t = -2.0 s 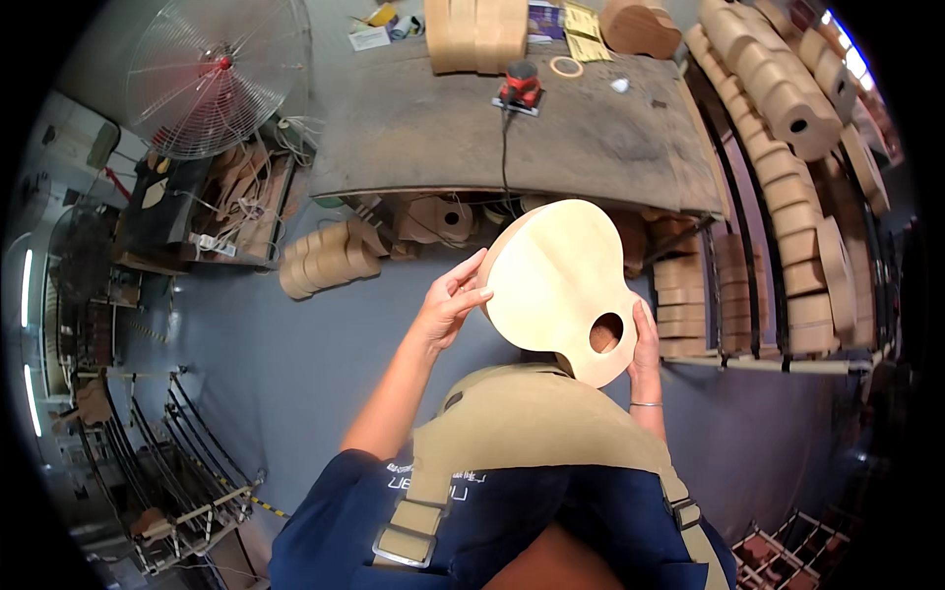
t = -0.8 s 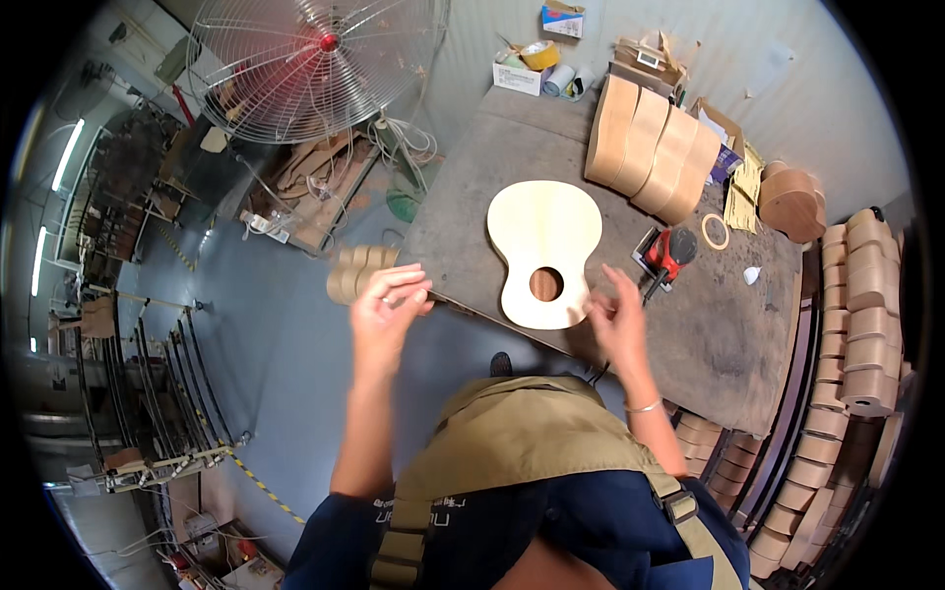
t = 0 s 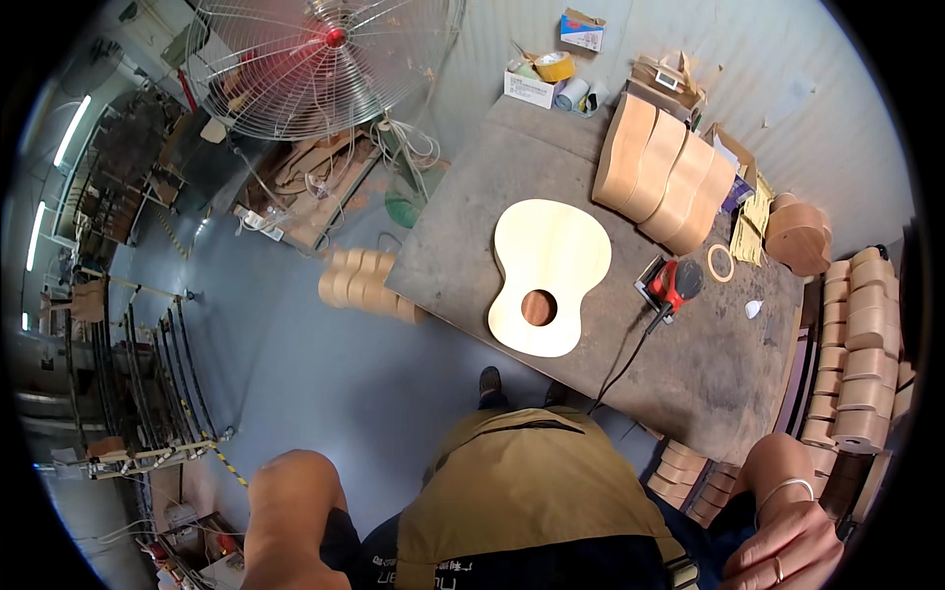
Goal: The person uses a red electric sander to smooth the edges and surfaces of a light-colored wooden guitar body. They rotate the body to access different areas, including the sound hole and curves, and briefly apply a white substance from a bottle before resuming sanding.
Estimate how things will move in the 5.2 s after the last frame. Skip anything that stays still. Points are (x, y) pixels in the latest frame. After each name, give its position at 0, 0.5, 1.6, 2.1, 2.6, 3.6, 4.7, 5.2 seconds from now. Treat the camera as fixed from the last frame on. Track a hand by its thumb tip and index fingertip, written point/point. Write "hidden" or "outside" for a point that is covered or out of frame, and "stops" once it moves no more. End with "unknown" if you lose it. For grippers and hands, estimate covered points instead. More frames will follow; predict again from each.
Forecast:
light wooden guitar body: (546, 274) (546, 274) (546, 274) (546, 274) (546, 274) (546, 274) (624, 358) (639, 377)
red electric sander: (670, 285) (670, 285) (670, 285) (670, 285) (670, 285) (661, 282) (732, 417) (717, 331)
left hand: outside outside outside outside outside (499, 313)/(496, 304) (582, 342)/(573, 336) (602, 359)/(591, 352)

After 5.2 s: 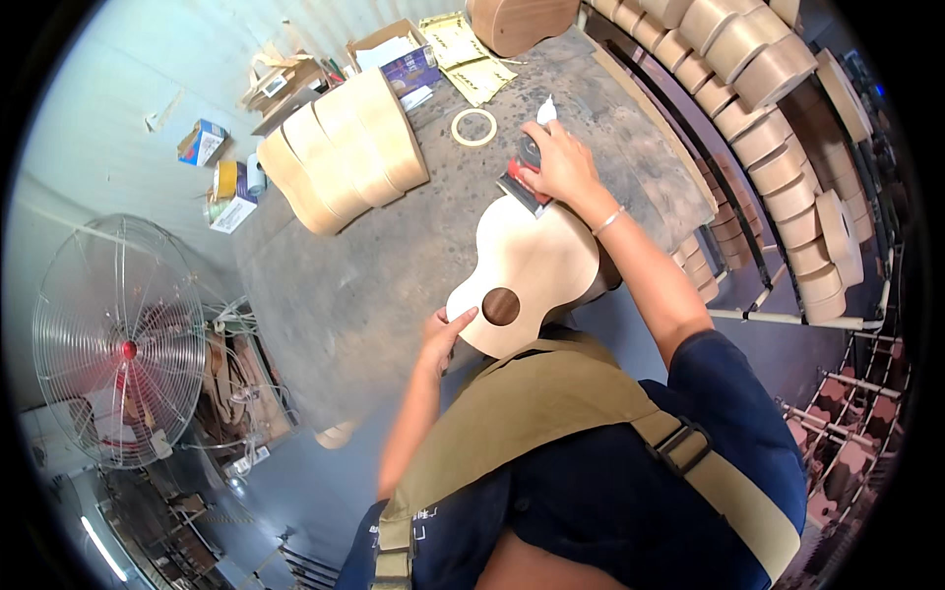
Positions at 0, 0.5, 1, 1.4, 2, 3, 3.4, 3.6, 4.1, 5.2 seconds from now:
light wooden guitar body: (526, 274) (522, 275) (522, 273) (518, 273) (518, 274) (502, 280) (506, 272) (513, 263) (481, 262) (480, 255)
red electric sander: (529, 177) (511, 181) (525, 177) (515, 272) (530, 206) (526, 239) (625, 224) (661, 239) (662, 260) (609, 231)
left hand: (475, 310)/(469, 309) (470, 309)/(463, 309) (470, 308)/(464, 307) (469, 312)/(464, 308) (468, 313)/(464, 308) (457, 313)/(453, 309) (476, 283)/(463, 285) (481, 284)/(452, 263) (524, 267)/(500, 197) (466, 287)/(416, 223)
right hand: (523, 179)/(521, 141) (508, 179)/(504, 138) (519, 175)/(521, 140) (511, 276)/(508, 240) (527, 201)/(527, 164) (524, 240)/(513, 204) (620, 225)/(632, 181) (657, 239)/(681, 208) (664, 264)/(682, 238) (614, 248)/(602, 211)

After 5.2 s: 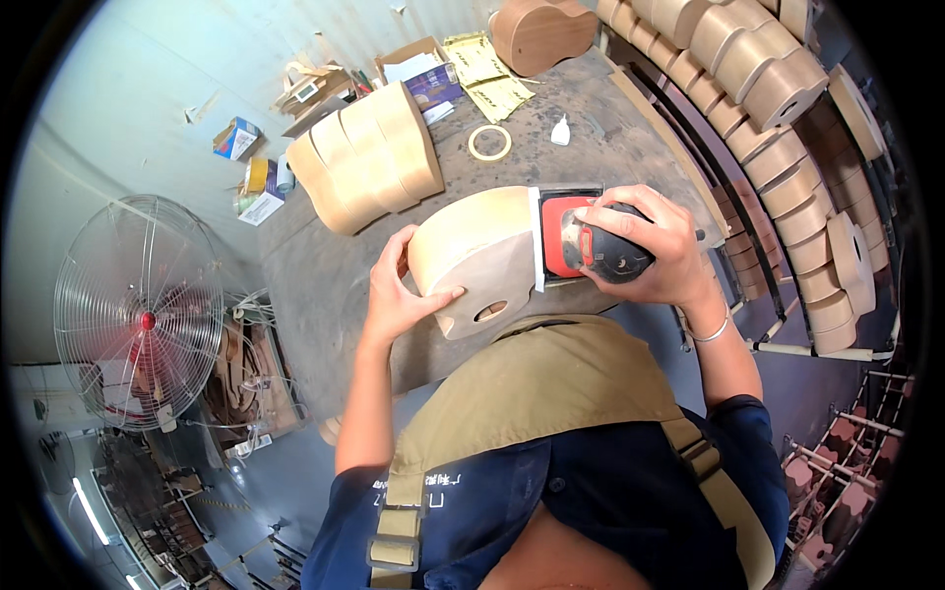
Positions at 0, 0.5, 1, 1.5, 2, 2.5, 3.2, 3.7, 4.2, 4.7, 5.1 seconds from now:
light wooden guitar body: (480, 263) (467, 263) (459, 265) (453, 270) (442, 280) (430, 281) (419, 285) (406, 292) (384, 343) (383, 350) (375, 361)
red electric sander: (588, 239) (566, 236) (565, 224) (537, 247) (499, 270) (502, 249) (489, 245) (468, 254) (434, 289) (436, 309) (406, 314)
left hand: (463, 290)/(422, 228) (449, 294)/(414, 232) (440, 300)/(405, 236) (440, 300)/(407, 236) (450, 285)/(413, 221) (423, 293)/(372, 242) (414, 303)/(360, 253) (405, 316)/(348, 273) (380, 340)/(325, 312) (380, 356)/(321, 330) (378, 365)/(320, 336)
right hand: (599, 259)/(580, 219) (574, 250)/(555, 209) (573, 241)/(561, 190) (554, 274)/(528, 240) (522, 303)/(485, 273) (511, 271)/(504, 227) (506, 266)/(493, 227) (484, 274)/(466, 233) (454, 297)/(419, 259) (448, 313)/(417, 281) (423, 317)/(390, 280)

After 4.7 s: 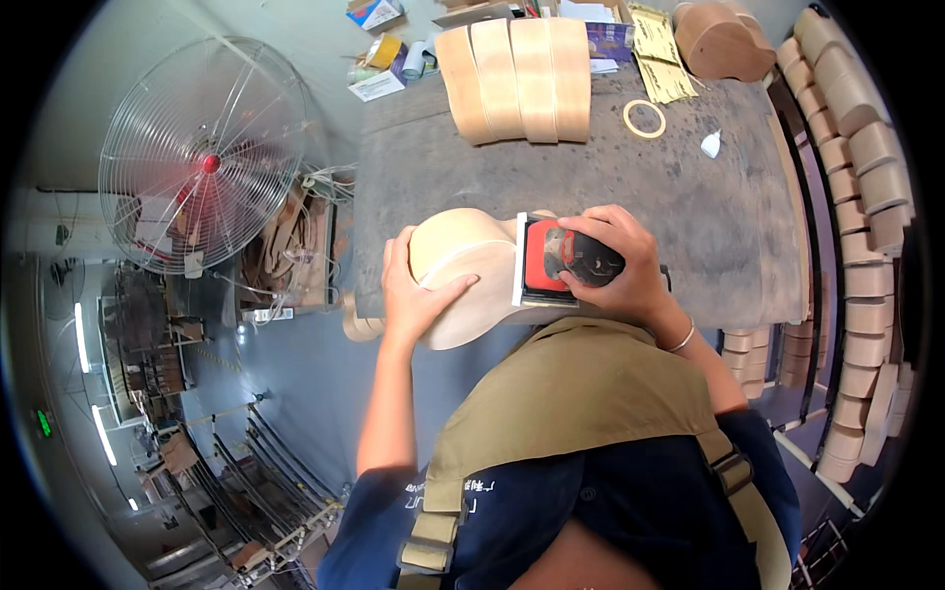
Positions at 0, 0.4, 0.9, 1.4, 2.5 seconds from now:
light wooden guitar body: (477, 274) (464, 282) (467, 292) (464, 282) (469, 279)
red electric sander: (567, 260) (539, 252) (504, 227) (538, 239) (585, 241)
left hand: (473, 279)/(418, 228) (465, 287)/(413, 234) (460, 289)/(408, 241) (453, 288)/(400, 240) (444, 297)/(396, 247)
right hand: (573, 268)/(565, 224) (552, 262)/(541, 210) (521, 229)/(500, 175) (543, 242)/(527, 198) (589, 251)/(578, 206)

